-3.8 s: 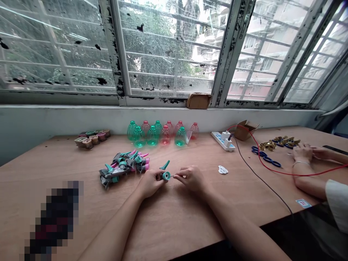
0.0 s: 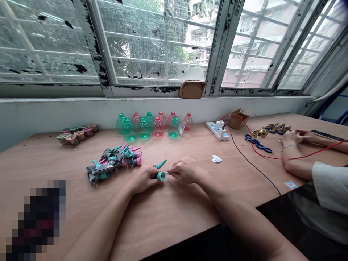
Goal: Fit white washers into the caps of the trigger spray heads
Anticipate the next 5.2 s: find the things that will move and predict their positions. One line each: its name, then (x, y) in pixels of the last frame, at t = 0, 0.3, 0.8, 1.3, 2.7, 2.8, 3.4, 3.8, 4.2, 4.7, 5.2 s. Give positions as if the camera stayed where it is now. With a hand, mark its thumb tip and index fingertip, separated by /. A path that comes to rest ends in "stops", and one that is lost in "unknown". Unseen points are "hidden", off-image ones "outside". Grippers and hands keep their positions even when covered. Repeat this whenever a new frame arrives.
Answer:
teal and grey trigger spray head: (159, 175) (157, 173) (157, 173) (157, 174) (158, 171) (158, 170) stops
metal tweezers: (168, 173) (166, 171) (167, 172) (167, 173) (166, 169) (166, 169) (168, 167) (169, 169) (169, 169) (172, 162) (200, 149)
white washer: (162, 177) (161, 174) (161, 174) (161, 176) (160, 171) (161, 171) (163, 170) (164, 171) (165, 170) (170, 164) hidden
left hand: (162, 181)/(158, 183) (161, 179)/(157, 182) (161, 178)/(158, 181) (161, 180)/(159, 181) (162, 177)/(162, 177) (162, 176)/(162, 177) (162, 173)/(163, 170) (162, 174)/(164, 171) (162, 174)/(164, 171) (162, 173)/(162, 174) (161, 173)/(159, 173)
right hand: (170, 174)/(175, 177) (169, 173)/(173, 177) (169, 173)/(171, 176) (168, 174)/(168, 177) (167, 171)/(164, 172) (166, 170)/(164, 171) (168, 170)/(167, 172) (165, 177)/(163, 169) (166, 172)/(164, 171) (169, 165)/(174, 169) (195, 152)/(202, 156)

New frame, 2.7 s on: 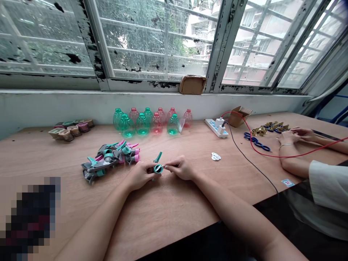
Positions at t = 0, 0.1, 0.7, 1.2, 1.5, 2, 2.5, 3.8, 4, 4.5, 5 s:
teal and grey trigger spray head: (156, 168) (156, 168) (157, 167) (157, 167) (158, 167) (158, 167) (157, 165) (154, 161) (150, 156) (146, 156) (146, 156)
metal tweezers: (165, 167) (165, 166) (166, 164) (167, 167) (167, 167) (170, 159) (199, 147) stops
white washer: (159, 169) (159, 168) (161, 167) (162, 168) (164, 168) (168, 161) hidden hidden hidden hidden hidden
left hand: (160, 174)/(160, 175) (161, 174)/(160, 175) (160, 171)/(161, 168) (160, 172)/(162, 169) (160, 171)/(162, 169) (160, 171)/(160, 171) (159, 170)/(157, 171) (154, 166)/(157, 162) (150, 162)/(151, 157) (160, 167)/(163, 166) (161, 172)/(161, 175)
right hand: (165, 168)/(162, 169) (165, 168)/(162, 169) (167, 167)/(166, 169) (163, 175)/(162, 167) (165, 170)/(162, 169) (168, 163)/(172, 166) (194, 150)/(201, 154) (182, 151)/(181, 145) (177, 156)/(176, 152) (177, 157)/(177, 154) (180, 155)/(181, 158)

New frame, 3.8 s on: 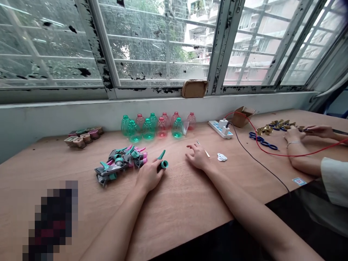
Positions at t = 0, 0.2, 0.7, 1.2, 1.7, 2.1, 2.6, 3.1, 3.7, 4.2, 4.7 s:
teal and grey trigger spray head: (162, 164) (157, 159) (154, 159) (154, 159) (154, 159) (154, 159) (154, 159) (154, 159) (154, 159) (156, 159) (169, 170)
left hand: (163, 168)/(165, 164) (158, 165)/(159, 160) (168, 170)/(171, 168) (169, 174)/(170, 177) (168, 172)/(168, 175) (168, 176)/(169, 178) (169, 176)/(169, 178) (166, 175)/(170, 177) (164, 173)/(171, 168) (162, 167)/(167, 163) (172, 175)/(175, 167)
right hand: (188, 153)/(187, 147) (184, 158)/(183, 154) (184, 159)/(184, 156) (187, 157)/(187, 160) (187, 158)/(188, 161) (187, 159)/(188, 163) (187, 159)/(188, 163) (188, 161)/(190, 165) (187, 164)/(187, 163) (188, 162)/(188, 164) (193, 154)/(193, 156)

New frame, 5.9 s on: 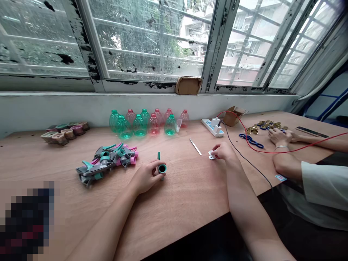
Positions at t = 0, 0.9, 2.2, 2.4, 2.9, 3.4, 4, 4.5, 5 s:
white washer: (211, 153) (157, 169) (163, 169) (163, 170) (163, 169) hidden hidden hidden (162, 169)
left hand: (163, 174)/(166, 167) (156, 171)/(162, 163) (161, 173)/(166, 165) stops
right hand: (211, 155)/(212, 152) (162, 171)/(155, 173) (163, 169)/(164, 168) (163, 168)/(164, 168) (163, 168)/(164, 168) (163, 169)/(166, 169) (163, 169)/(162, 169) (163, 168)/(162, 170) (164, 169)/(165, 169)

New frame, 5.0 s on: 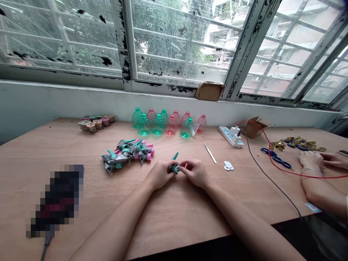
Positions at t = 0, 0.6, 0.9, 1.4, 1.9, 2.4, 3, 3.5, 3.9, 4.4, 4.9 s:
teal and grey trigger spray head: (174, 167) (175, 166) (176, 167) (175, 167) (175, 168) (176, 167) (177, 165) (190, 153) (196, 151) stops
left hand: (176, 173)/(181, 166) (176, 172)/(181, 166) (176, 173)/(181, 166) (176, 172)/(182, 168) (177, 173)/(183, 168) (176, 172)/(182, 167) (174, 172)/(181, 157) (176, 169)/(179, 160) (165, 162)/(164, 156) (162, 160)/(163, 152) (155, 157)/(159, 149)
right hand: (179, 168)/(180, 169) (178, 167)/(180, 169) (179, 168)/(179, 168) (178, 169)/(176, 169) (178, 169)/(178, 170) (179, 168)/(178, 170) (178, 173)/(175, 163) (193, 158)/(194, 155) (201, 152)/(204, 151) (223, 152)/(226, 152) (226, 166)/(228, 164)

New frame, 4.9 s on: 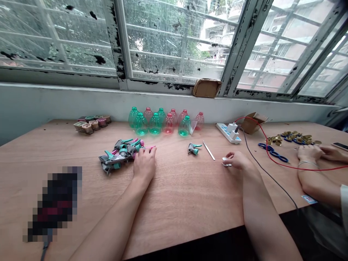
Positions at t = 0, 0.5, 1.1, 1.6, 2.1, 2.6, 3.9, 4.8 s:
pink and grey trigger spray head: (147, 149) (148, 147) (171, 161) (172, 166) stops
white washer: (225, 159) (223, 159) (190, 158) (175, 167) (176, 168) hidden hidden hidden
left hand: (152, 156)/(156, 149) (153, 154)/(156, 145) (173, 165)/(175, 159) (177, 171)/(179, 165) (176, 172)/(179, 166) (175, 171)/(179, 166) stops
right hand: (223, 162)/(226, 160) (223, 163)/(224, 161) (191, 158)/(190, 157) (175, 167)/(175, 165) (176, 168)/(175, 167) stops

